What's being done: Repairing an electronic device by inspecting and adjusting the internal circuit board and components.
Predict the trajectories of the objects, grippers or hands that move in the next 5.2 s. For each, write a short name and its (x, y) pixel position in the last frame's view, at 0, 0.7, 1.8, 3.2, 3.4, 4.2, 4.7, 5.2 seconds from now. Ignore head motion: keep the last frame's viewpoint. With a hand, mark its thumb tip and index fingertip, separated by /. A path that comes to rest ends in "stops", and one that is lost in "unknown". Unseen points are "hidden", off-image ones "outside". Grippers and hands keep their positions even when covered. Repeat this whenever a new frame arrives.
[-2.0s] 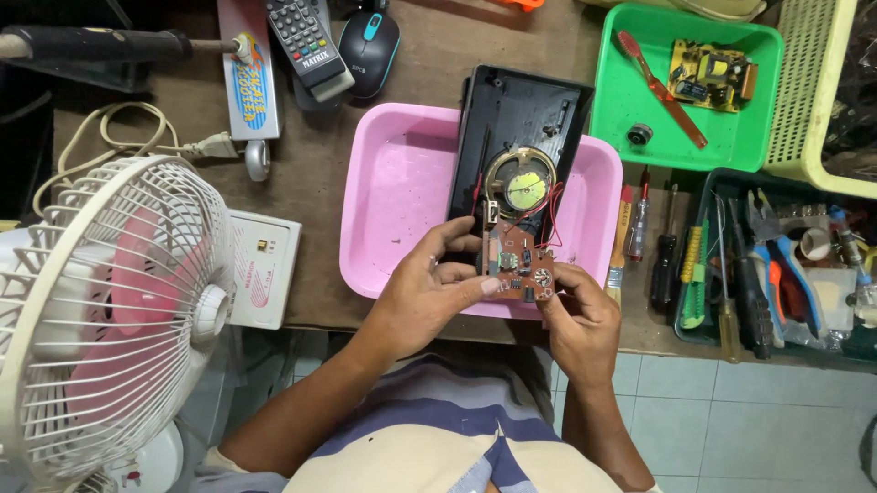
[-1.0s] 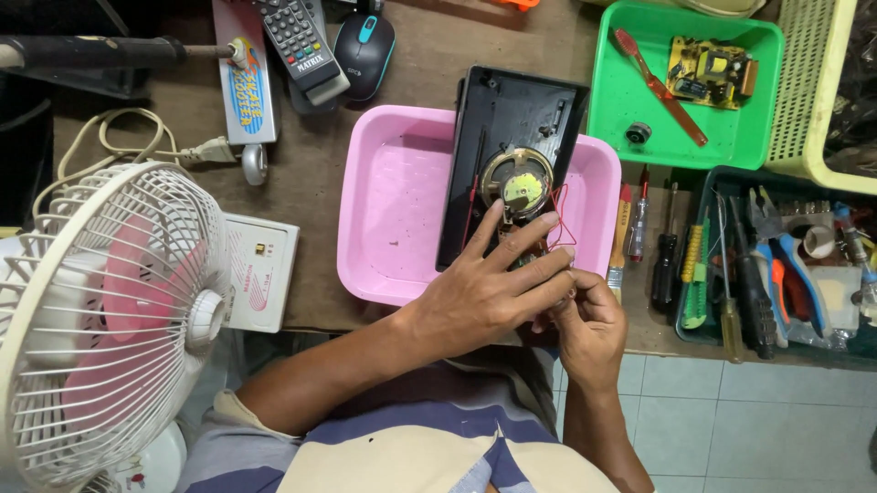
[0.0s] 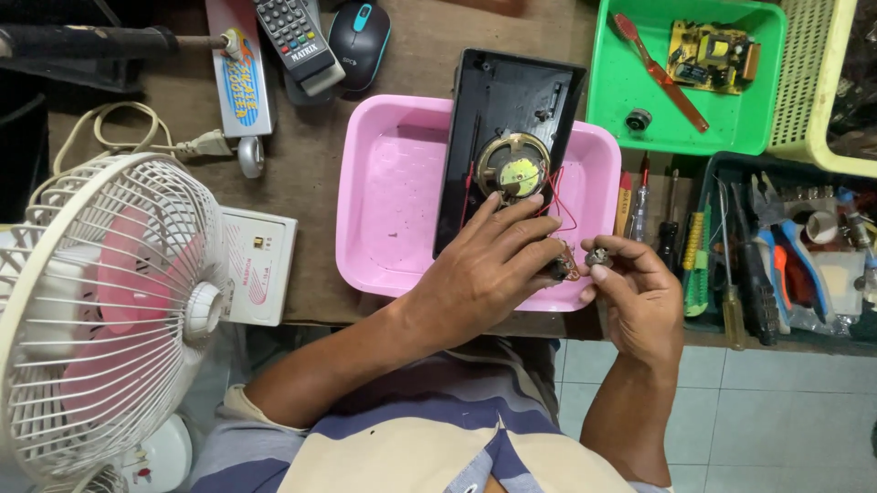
brown circuit board: (552, 263) (548, 262) (511, 255) (503, 238) stops
small dark green scouring wad: (598, 256) (659, 230) hidden hidden hidden hidden hidden hidden
left hand: (556, 276)/(561, 246) (541, 277)/(543, 263) (509, 284)/(485, 234) (484, 268)/(472, 233) (481, 267)/(473, 238) (478, 266)/(466, 237) (473, 262)/(463, 239) (470, 259)/(465, 238)
right hand: (594, 269)/(600, 242) (644, 228)/(660, 208) (547, 280)/(553, 259) (534, 261)/(544, 241) (529, 260)/(541, 240) (527, 253)/(539, 234) (528, 250)/(539, 237) (534, 254)/(543, 243)

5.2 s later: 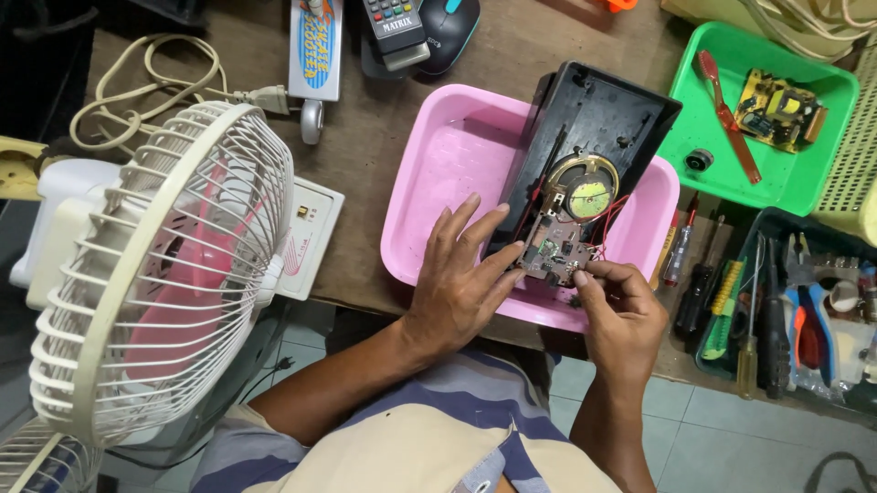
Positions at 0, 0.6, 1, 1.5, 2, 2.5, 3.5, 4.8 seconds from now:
black plastic radio casing with speaker: (586, 162) (586, 162) (586, 164) (585, 166) (583, 165) (584, 171) (576, 187) (571, 191)
left hand: (521, 271)/(523, 249) (520, 263)/(519, 243) (527, 254)/(502, 178) (522, 250)/(505, 180) (522, 253)/(505, 180) (533, 259)/(504, 183) (537, 263)/(509, 186) (518, 237)/(512, 178)
right hand: (578, 275)/(589, 266) (574, 276)/(586, 266) (576, 276)/(587, 268) (571, 280)/(609, 253) (560, 287)/(592, 239) (569, 286)/(594, 237) (561, 284)/(584, 234) (563, 282)/(583, 231)

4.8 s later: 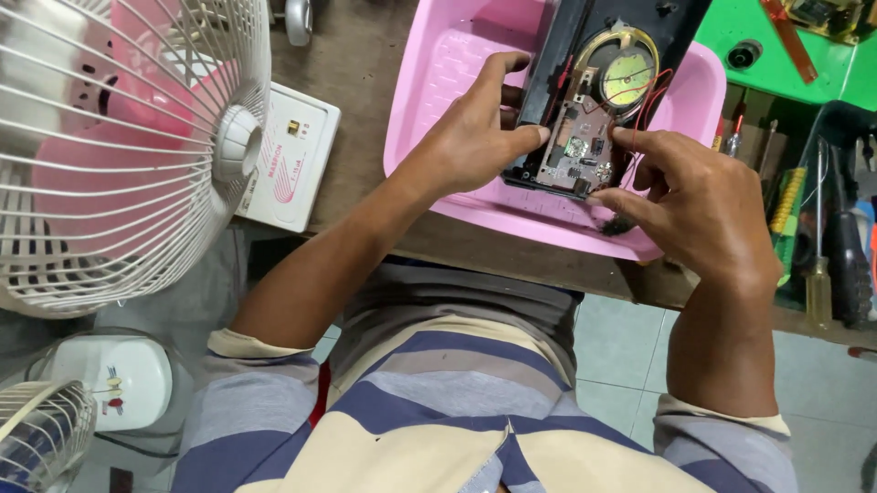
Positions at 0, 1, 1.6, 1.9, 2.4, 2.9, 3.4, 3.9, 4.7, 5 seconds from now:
brown circuit board: (578, 151) (581, 149) (581, 151) (578, 151) (581, 152) (628, 148) (648, 139) (650, 135) (662, 131) (661, 131)
left hand: (546, 130)/(534, 65) (546, 115)/(537, 62) (560, 197)/(563, 109) (548, 192)/(563, 96) (547, 153)/(553, 94) (540, 147)/(548, 120) (549, 158)/(563, 165) (621, 239)/(622, 175) (649, 246)/(641, 141) (645, 239)/(663, 155)
right hand: (598, 196)/(620, 130) (601, 197)/(622, 131) (641, 152)/(660, 135) (594, 196)/(625, 131) (592, 200)/(619, 132) (635, 206)/(645, 130) (650, 206)/(650, 130) (652, 202)/(649, 127) (667, 198)/(652, 131) (671, 199)/(657, 134)

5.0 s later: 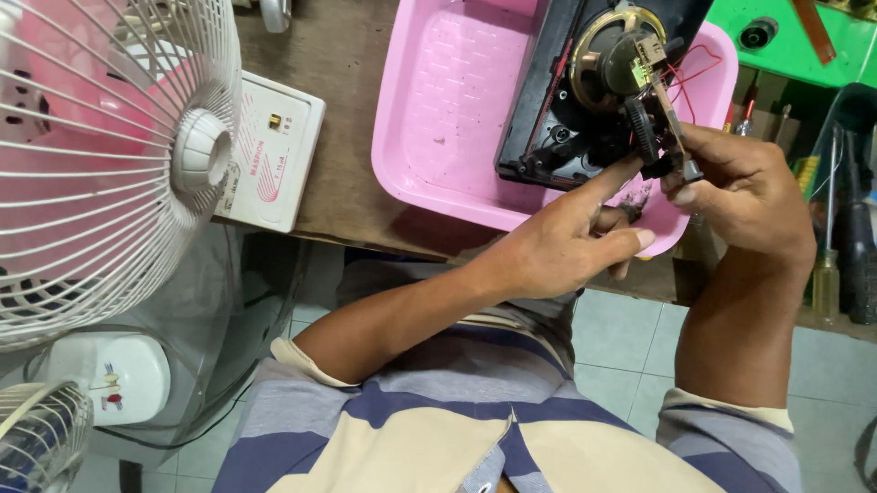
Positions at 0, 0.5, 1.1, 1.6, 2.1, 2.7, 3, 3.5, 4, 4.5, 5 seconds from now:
brown circuit board: (666, 119) (630, 141) (607, 148) (589, 143) (589, 142) (587, 141) (584, 141) (586, 139) (592, 141) stops
left hand: (647, 239)/(667, 148) (603, 268)/(615, 181) (558, 199)/(549, 128) (567, 200)/(552, 123) (563, 182)/(558, 122) (557, 179)/(550, 124) (551, 175)/(546, 135) (567, 170)/(527, 81) (577, 142)/(513, 39) (575, 146)/(532, 44) (579, 144)/(530, 41)
right hand: (674, 193)/(661, 122) (641, 202)/(645, 126) (625, 200)/(639, 124) (608, 197)/(627, 118) (607, 196)/(628, 116) (604, 197)/(624, 115) (603, 191)/(624, 115) (597, 187)/(624, 112) (601, 199)/(679, 137) (631, 168)/(651, 132) (635, 171)/(649, 125)

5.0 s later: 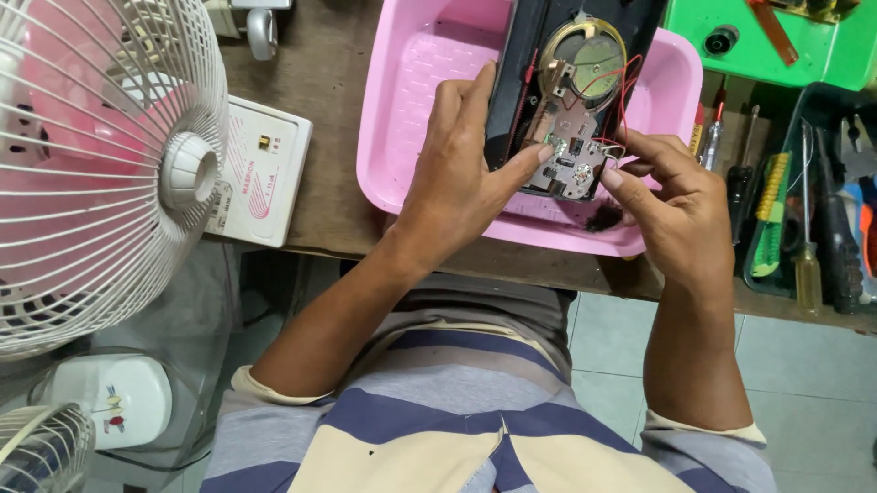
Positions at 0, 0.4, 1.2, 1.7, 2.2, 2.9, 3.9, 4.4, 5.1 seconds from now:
brown circuit board: (569, 151) (581, 151) (593, 151) (603, 142) (618, 124) (588, 153) (582, 152) stops
left hand: (548, 151)/(496, 57) (562, 150)/(518, 60) (578, 141)/(521, 55) (584, 119)/(521, 41) (569, 108)/(522, 35) (584, 133)/(529, 40) (577, 137)/(531, 47) stops
right hand: (607, 174)/(617, 130) (617, 177)/(631, 126) (604, 203)/(643, 129) (620, 195)/(640, 126) (639, 188)/(646, 127) (620, 205)/(639, 126) (630, 164)/(663, 87) (623, 167)/(647, 90) (616, 182)/(643, 95)

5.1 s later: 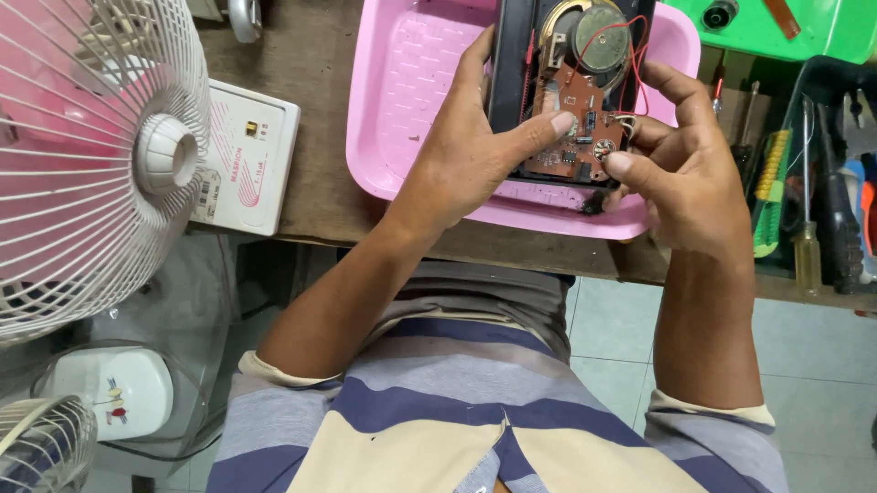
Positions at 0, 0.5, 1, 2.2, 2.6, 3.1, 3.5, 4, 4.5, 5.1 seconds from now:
brown circuit board: (575, 131) (575, 130) (570, 135) (564, 135) (567, 137) (564, 132) (562, 136) stops
black plastic radio casing with speaker: (571, 52) (578, 50) (575, 49) (577, 38) stops
left hand: (569, 117)/(521, 24) (568, 113)/(522, 58) (564, 115)/(520, 62) (556, 116)/(515, 55) (557, 120)/(517, 52) (547, 118)/(497, 44) (550, 111)/(498, 46) (513, 135)/(479, 82) (456, 127)/(463, 72) (524, 176)/(517, 122)
right hand: (612, 158)/(639, 67) (612, 155)/(646, 67) (606, 158)/(644, 69) (601, 159)/(633, 69) (602, 166)/(633, 76) (599, 168)/(629, 95) (600, 161)/(632, 93) (617, 158)/(650, 98) (628, 168)/(637, 160) (566, 189)/(601, 125)

